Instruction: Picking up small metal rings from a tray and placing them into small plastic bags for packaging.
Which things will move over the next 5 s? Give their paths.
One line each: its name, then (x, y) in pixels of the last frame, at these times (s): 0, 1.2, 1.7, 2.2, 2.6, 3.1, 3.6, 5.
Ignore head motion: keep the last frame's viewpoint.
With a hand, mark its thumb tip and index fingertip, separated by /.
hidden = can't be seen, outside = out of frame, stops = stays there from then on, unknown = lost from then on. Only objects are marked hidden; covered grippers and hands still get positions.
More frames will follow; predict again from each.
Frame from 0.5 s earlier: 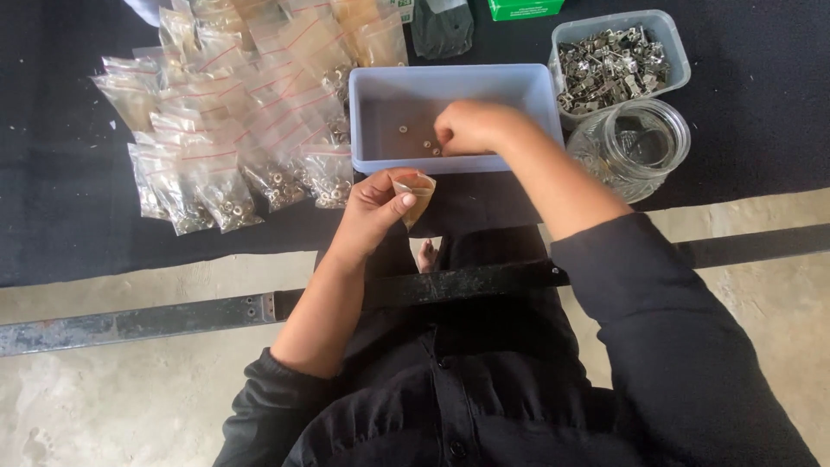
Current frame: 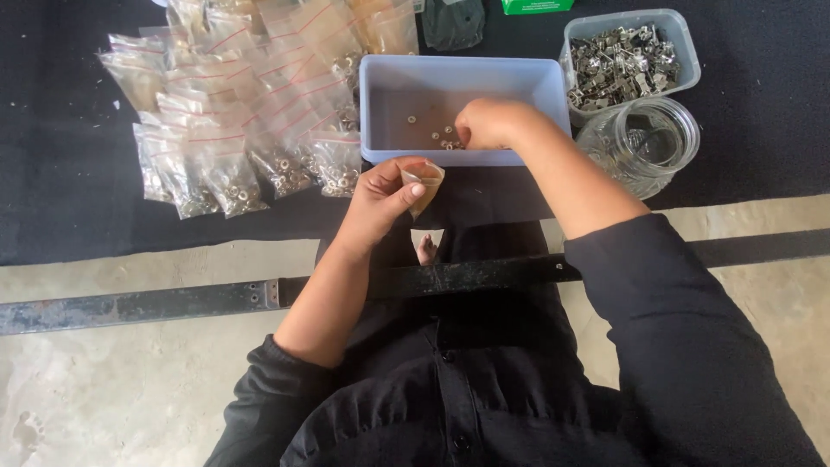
left hand: (427, 187)/(430, 160) (444, 195)/(437, 168) (444, 193)/(436, 170) (442, 195)/(434, 167) (444, 198)/(436, 169) (443, 195)/(436, 169) (436, 189)/(435, 167) (436, 190)/(430, 167)
right hand: (466, 153)/(466, 147) (442, 169)/(431, 163) (437, 169)/(429, 166) (425, 112)/(418, 107) (422, 109)/(419, 112) (476, 117)/(474, 112) (480, 94)/(478, 95) (523, 147)/(526, 145)

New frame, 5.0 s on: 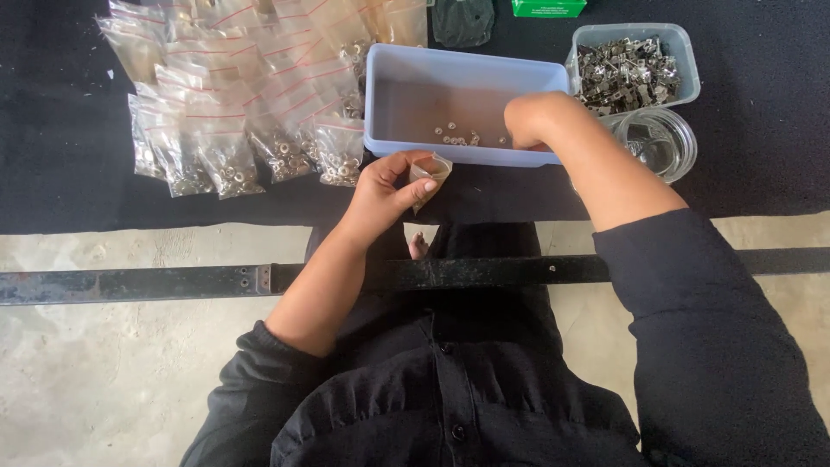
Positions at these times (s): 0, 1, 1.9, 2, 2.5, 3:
small metal rings: hidden (500, 112) hidden hidden hidden (516, 96)
right hand: (523, 150)/(525, 148) (503, 108)/(500, 115) (527, 151)/(543, 148) (528, 145)/(541, 151) (494, 111)/(497, 117) (505, 67)/(510, 73)

